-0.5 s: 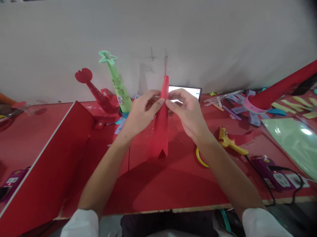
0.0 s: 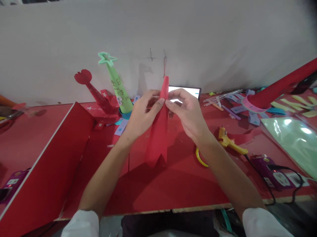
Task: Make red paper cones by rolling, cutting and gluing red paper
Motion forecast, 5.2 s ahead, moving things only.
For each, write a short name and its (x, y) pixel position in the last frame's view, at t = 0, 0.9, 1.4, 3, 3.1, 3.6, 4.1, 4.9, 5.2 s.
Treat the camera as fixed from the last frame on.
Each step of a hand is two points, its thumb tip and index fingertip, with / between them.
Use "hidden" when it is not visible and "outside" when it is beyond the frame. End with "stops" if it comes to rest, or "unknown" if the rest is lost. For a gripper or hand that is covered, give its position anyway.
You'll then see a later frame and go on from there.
red paper sheet rolled into a cone: (159, 125) (161, 128) (160, 125) (160, 123) (161, 123) (161, 127) (156, 131) (147, 117) (148, 119)
left hand: (164, 99)/(166, 98) (165, 100)/(166, 95) (162, 96)/(161, 95) unknown
right hand: (163, 98)/(168, 101) (163, 98)/(167, 100) (160, 101)/(163, 98) (152, 108)/(156, 106) (153, 108)/(156, 106) (154, 108)/(154, 106) (146, 131)/(143, 118) (146, 129)/(147, 122) (141, 132)/(145, 126)

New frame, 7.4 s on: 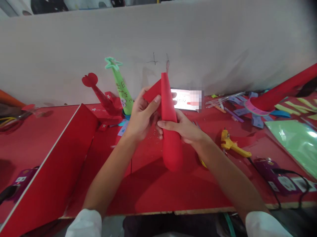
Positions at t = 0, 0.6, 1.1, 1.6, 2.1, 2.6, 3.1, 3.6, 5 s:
red paper sheet rolled into a cone: (169, 124) (167, 123) (168, 123) (166, 135) (150, 121) (158, 120) (157, 122) (158, 122) (158, 125)
left hand: (163, 95)/(161, 94) (152, 100)/(153, 104) unknown
right hand: (154, 125)/(159, 123) (152, 120)/(154, 112) (156, 115)/(156, 110) (148, 125)/(149, 122) (190, 121)/(192, 131) (179, 131)/(181, 126) (177, 134)/(178, 130) unknown

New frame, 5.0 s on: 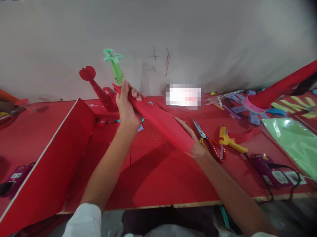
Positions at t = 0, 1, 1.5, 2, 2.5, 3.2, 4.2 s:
red paper sheet rolled into a cone: (158, 120) (168, 143) (169, 142) (161, 143) (159, 143) (165, 157) (169, 159)
left hand: (126, 73)/(128, 88) (170, 97)/(166, 103) (179, 102)/(171, 105) (176, 105)/(171, 106) (174, 103)/(168, 105) (185, 116)/(181, 116) (192, 122)/(186, 122)
right hand: (186, 144)/(173, 119) (174, 139)/(162, 130) (167, 138)/(163, 128) (163, 153)/(155, 137) (157, 159)/(153, 145) (175, 132)/(169, 130) (176, 129)/(176, 126)

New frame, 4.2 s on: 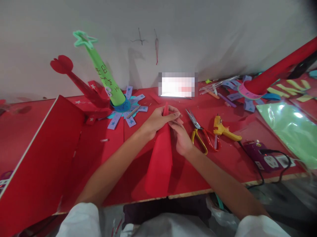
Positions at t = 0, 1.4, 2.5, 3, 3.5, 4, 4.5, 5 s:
red paper sheet rolled into a cone: (161, 154) (162, 150) (158, 167) (157, 168) (151, 168) (154, 168) stops
yellow hot glue gun: (221, 129) (221, 129) (223, 127) (193, 117) (171, 131) (176, 126) (168, 132) (167, 132)
left hand: (183, 114)/(178, 115) (173, 113)/(165, 118) (150, 125)/(150, 128) stops
right hand: (167, 123)/(167, 120) (169, 118)/(166, 120) (227, 132)/(227, 125) (185, 120)/(189, 120) (170, 133)/(172, 135) (174, 128)/(175, 130) (170, 136)/(171, 135) (169, 136)/(170, 135)

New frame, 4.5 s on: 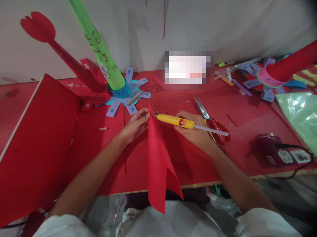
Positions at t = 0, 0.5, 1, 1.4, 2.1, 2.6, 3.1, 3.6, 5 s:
yellow hot glue gun: (176, 122) (174, 122) (174, 122) (174, 121) (175, 122) (175, 122) (176, 122) (178, 124) (241, 125)
right hand: (176, 126)/(176, 125) (175, 126)/(176, 125) (175, 126)/(178, 125) (175, 126)/(179, 126) (175, 126)/(180, 126) (175, 126)/(183, 126) (176, 126)/(180, 126) (177, 128)/(181, 127) (242, 134)/(246, 125)

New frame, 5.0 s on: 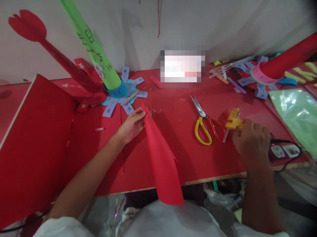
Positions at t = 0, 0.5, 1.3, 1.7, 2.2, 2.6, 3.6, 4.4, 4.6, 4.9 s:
red paper sheet rolled into a cone: (160, 156) (164, 151) (164, 140) (165, 140) (165, 140) (166, 140) (167, 141) stops
left hand: (147, 113)/(146, 112) (150, 107)/(149, 108) (159, 99)/(153, 101) (158, 101)/(153, 103) (156, 101)/(146, 100) (155, 102)/(151, 105) (154, 107)/(158, 107) (150, 105)/(159, 106) (151, 105)/(161, 106) (152, 106)/(162, 106)
right hand: (237, 131)/(241, 122) (170, 120)/(169, 118) (157, 124)/(154, 115) (158, 124)/(154, 111) (156, 123)/(152, 111) (157, 124)/(153, 110) (159, 123)/(155, 110) stops

